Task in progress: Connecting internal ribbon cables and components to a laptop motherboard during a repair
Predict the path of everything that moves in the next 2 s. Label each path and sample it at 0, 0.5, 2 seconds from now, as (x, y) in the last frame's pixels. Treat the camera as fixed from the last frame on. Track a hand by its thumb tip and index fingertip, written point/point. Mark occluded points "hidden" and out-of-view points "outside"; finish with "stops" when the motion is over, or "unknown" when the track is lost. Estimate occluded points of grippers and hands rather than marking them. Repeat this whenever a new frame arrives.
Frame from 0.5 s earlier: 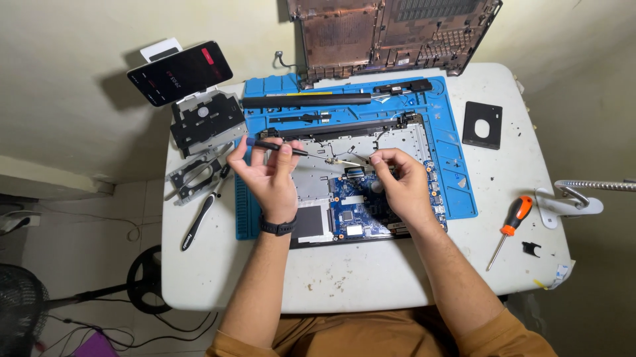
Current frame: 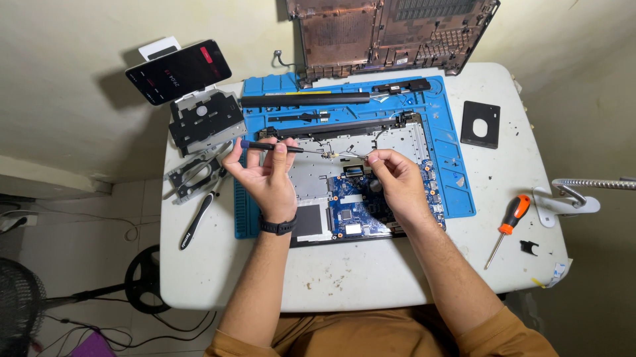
black precision screwdriver with blue cap: (279, 148) (280, 149) (266, 148)
thin ribbon cable with small connector board: (346, 155) (346, 154) (332, 155)
left hand: (279, 144)/(240, 140) (281, 146)/(238, 143) (287, 144)/(223, 141)
right hand: (370, 158)/(365, 158) (370, 157)/(366, 157) (442, 142)/(416, 142)

